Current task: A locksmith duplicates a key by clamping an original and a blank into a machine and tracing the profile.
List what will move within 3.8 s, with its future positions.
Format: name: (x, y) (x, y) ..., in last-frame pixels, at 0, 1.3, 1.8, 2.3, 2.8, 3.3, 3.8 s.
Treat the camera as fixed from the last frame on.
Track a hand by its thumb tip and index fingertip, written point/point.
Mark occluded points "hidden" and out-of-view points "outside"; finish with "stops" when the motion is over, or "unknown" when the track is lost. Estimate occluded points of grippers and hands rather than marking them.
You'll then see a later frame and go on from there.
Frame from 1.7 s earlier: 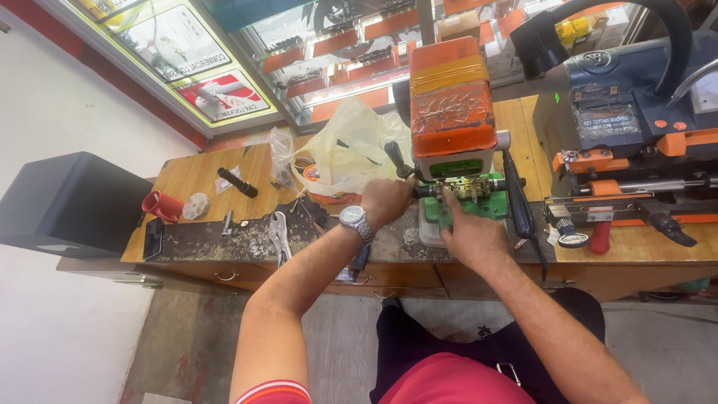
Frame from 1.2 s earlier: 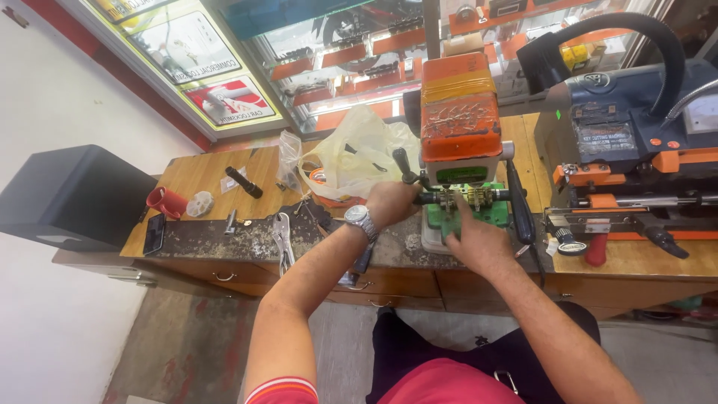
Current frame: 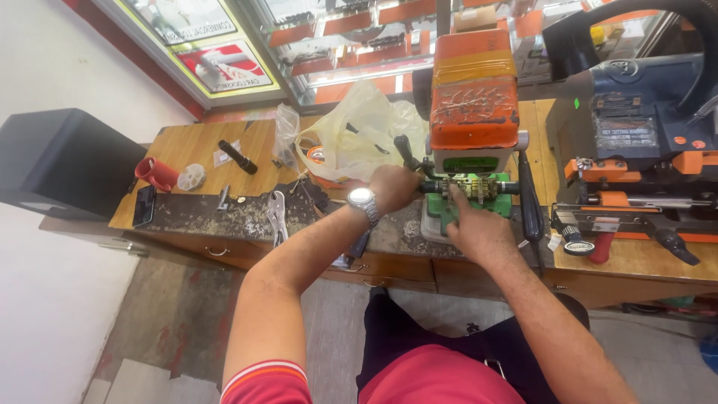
black machine lever with rounded grip: (404, 148) (404, 148) (404, 148) (381, 151) (376, 152) stops
left hand: (418, 198)/(411, 193) (414, 306)/(416, 297) (437, 184)/(436, 175) (435, 179)/(433, 181) (464, 183)/(448, 193) (454, 186)/(438, 202) (450, 183)/(441, 196)
right hand: (456, 226)/(456, 190) (478, 284)/(471, 269) (467, 295)/(459, 283) (474, 301)/(462, 291) (466, 304)/(455, 296) (468, 309)/(457, 302) (462, 317)/(451, 310)

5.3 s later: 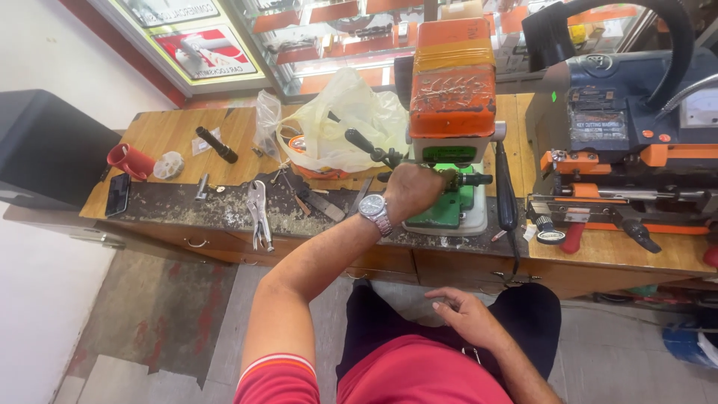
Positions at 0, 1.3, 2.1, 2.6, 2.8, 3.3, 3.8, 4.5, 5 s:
black machine lever with rounded grip: (359, 140) (371, 135) (389, 126) (391, 125) hidden hidden hidden hidden hidden
left hand: (440, 181)/(450, 172) (375, 125)/(378, 109) (408, 127)/(388, 89) (414, 127)/(388, 83) (414, 128)/(390, 83) (419, 131)/(390, 86) (417, 133)/(386, 86) stops

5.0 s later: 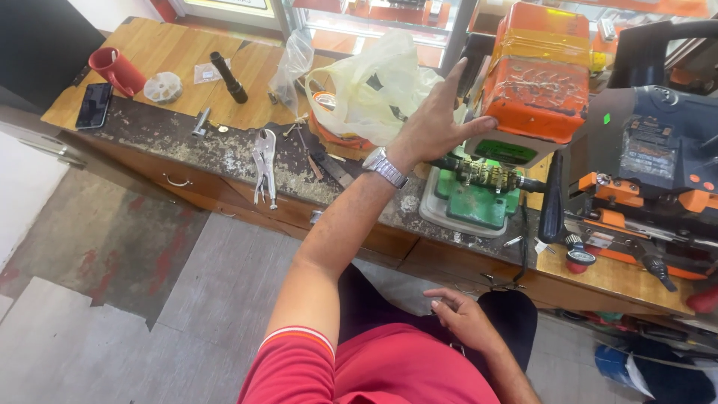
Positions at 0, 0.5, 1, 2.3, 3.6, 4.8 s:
left hand: (496, 124)/(464, 58) (476, 120)/(444, 72) (444, 133)/(429, 86) (454, 157)/(449, 159) (451, 157)/(458, 153) (459, 159)/(456, 160)
right hand: (434, 304)/(423, 296) (468, 265)/(458, 251) (455, 278)/(445, 265) (440, 297)/(428, 289) (437, 302)/(425, 292) (434, 302)/(422, 294)

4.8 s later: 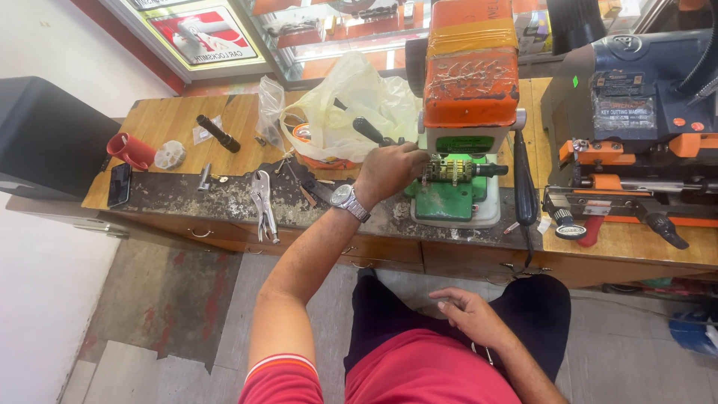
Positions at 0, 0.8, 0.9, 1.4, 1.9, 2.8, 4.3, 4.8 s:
left hand: (427, 160)/(426, 161) (424, 160)/(424, 157) (424, 159)/(425, 159) (426, 159)/(422, 158) (426, 160)/(421, 158) (427, 161)/(425, 160) (409, 164)/(426, 153) (396, 230)/(397, 214)
right hand: (441, 304)/(429, 298) (439, 304)/(427, 297) (440, 303)/(428, 297) (439, 303)/(428, 298) (438, 304)/(426, 299) (436, 304)/(425, 299) (441, 306)/(429, 300) (449, 286)/(436, 279)

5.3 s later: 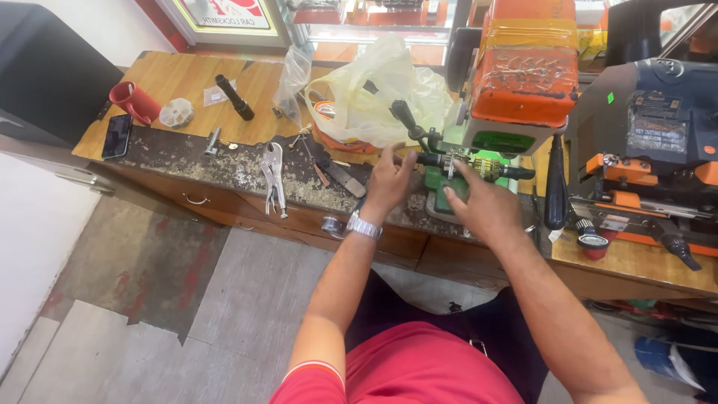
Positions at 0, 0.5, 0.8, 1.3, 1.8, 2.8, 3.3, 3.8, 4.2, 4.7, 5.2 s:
left hand: (418, 152)/(405, 145) (422, 153)/(421, 162) (422, 150)/(421, 162) (413, 140)/(415, 171) (432, 142)/(423, 162) (429, 146)/(420, 163) (429, 153)/(424, 161) (429, 145)/(429, 168) (432, 158)/(421, 138) (434, 172)/(437, 150) (445, 177)/(455, 145)
right hand: (448, 195)/(455, 167) (448, 199)/(453, 167) (450, 192)/(453, 167) (453, 191)/(455, 165) (453, 189)/(450, 158) (455, 186)/(454, 161) (463, 192)/(460, 165) (465, 193)/(463, 164) (458, 192)/(457, 165) (458, 185)/(455, 166) (460, 183)/(459, 167)

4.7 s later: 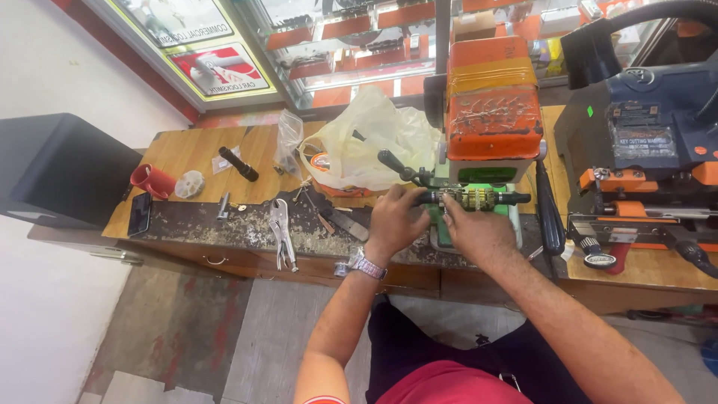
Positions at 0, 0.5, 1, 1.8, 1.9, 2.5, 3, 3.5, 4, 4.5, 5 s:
small silver key: (443, 199) (445, 199) (447, 199) (457, 200) stops
green sliding carriage with key clamps: (470, 204) (473, 205) (475, 205) (487, 206) stops
left hand: (427, 212)/(425, 191) (437, 216)/(442, 183) (437, 205)/(445, 185) (448, 204)/(452, 188) (449, 204)/(452, 188) (451, 200)/(454, 187) (451, 200)/(455, 185) (450, 200)/(454, 186) (432, 208)/(431, 188) (436, 192)/(427, 194) (456, 208)/(458, 187)
right hand: (451, 223)/(446, 203) (452, 221)/(450, 204) (456, 221)/(454, 206) (466, 220)/(464, 204) (467, 221)/(467, 205) (466, 217)/(465, 202) (467, 217)/(465, 200) (464, 220)/(465, 204) stops

